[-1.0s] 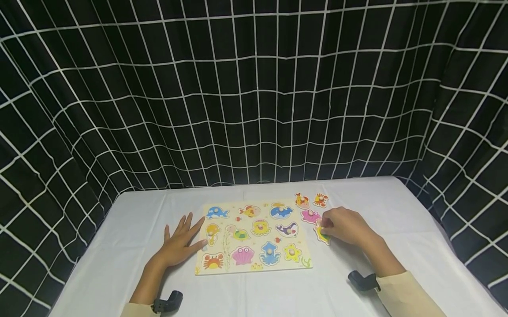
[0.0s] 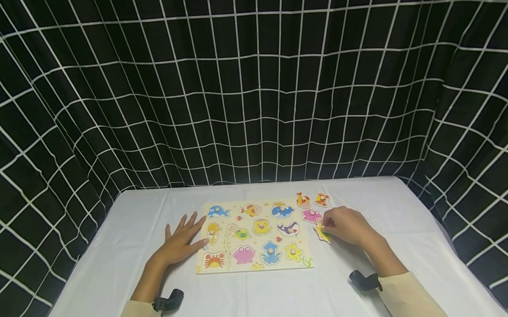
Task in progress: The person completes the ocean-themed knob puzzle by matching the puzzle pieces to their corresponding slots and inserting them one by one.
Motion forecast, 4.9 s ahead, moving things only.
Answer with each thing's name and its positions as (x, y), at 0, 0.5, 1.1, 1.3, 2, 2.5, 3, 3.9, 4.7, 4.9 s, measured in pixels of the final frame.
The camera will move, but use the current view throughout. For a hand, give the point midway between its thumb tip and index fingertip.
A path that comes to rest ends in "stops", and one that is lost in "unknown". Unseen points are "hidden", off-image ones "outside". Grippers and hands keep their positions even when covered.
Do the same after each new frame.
green and yellow turtle puzzle piece: (323, 232) (321, 230) (303, 229) (294, 229) (268, 230) (255, 230) (243, 231) stops
right hand: (328, 223) (325, 221) (308, 221) (300, 221) (275, 221) (262, 220) (256, 220) (249, 221) stops

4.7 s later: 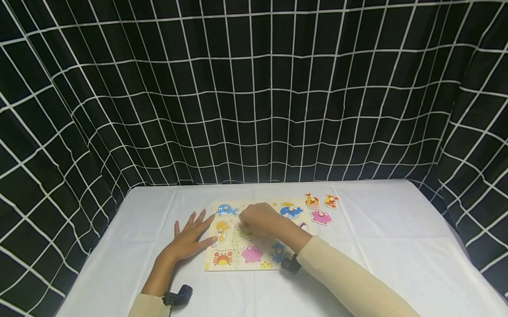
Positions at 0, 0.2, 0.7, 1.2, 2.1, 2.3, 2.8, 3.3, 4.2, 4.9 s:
right hand: (256, 222) (257, 222) (257, 222) (258, 222) (278, 217) (285, 216) (297, 209) (308, 205) (324, 208) (327, 211)

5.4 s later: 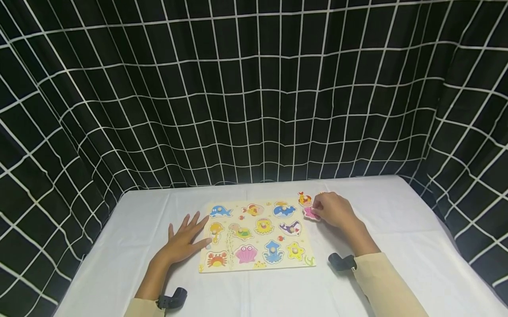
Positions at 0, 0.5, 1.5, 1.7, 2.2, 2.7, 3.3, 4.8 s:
pink shell puzzle piece: (311, 213) (304, 210) (279, 225) (276, 226) (270, 232) (266, 237) (256, 249) (245, 254)
right hand: (319, 205) (310, 204) (288, 216) (285, 218) (280, 221) (276, 227) (272, 238) (257, 240)

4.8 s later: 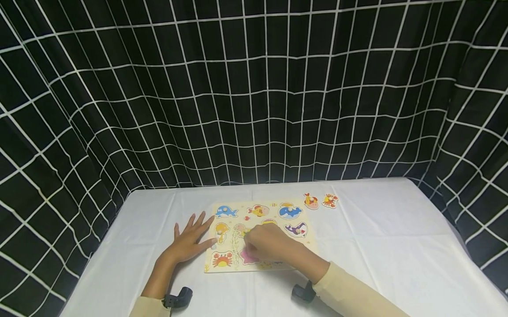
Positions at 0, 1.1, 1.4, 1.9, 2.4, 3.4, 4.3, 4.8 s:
right hand: (262, 241) (265, 236) (273, 224) (291, 204) (306, 192) (332, 192) (334, 199) (336, 199)

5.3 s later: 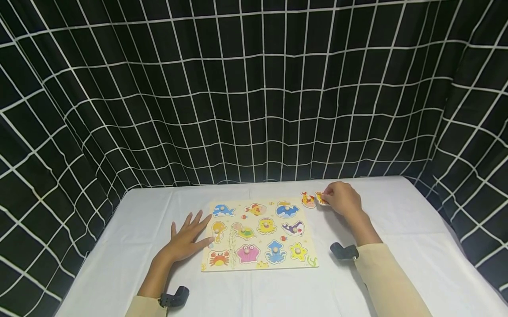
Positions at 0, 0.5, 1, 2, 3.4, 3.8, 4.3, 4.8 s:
red and yellow crab puzzle piece: (323, 198) (308, 198) (292, 203) (263, 221) (225, 255) (219, 257) stops
right hand: (329, 193) (316, 192) (298, 198) (274, 213) (243, 243) (234, 245) (230, 246) (229, 244)

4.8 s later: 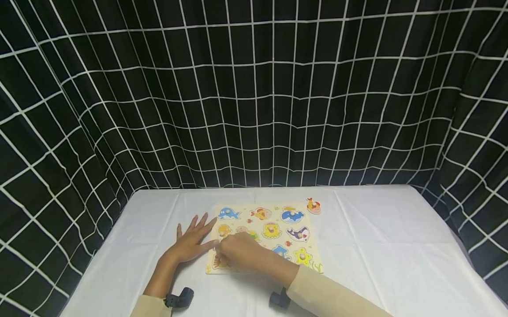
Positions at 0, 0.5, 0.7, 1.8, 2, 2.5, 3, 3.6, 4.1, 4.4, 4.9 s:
right hand: (234, 248) (232, 248) (234, 249) (268, 222) (278, 216) (298, 203) (309, 197) (317, 199) stops

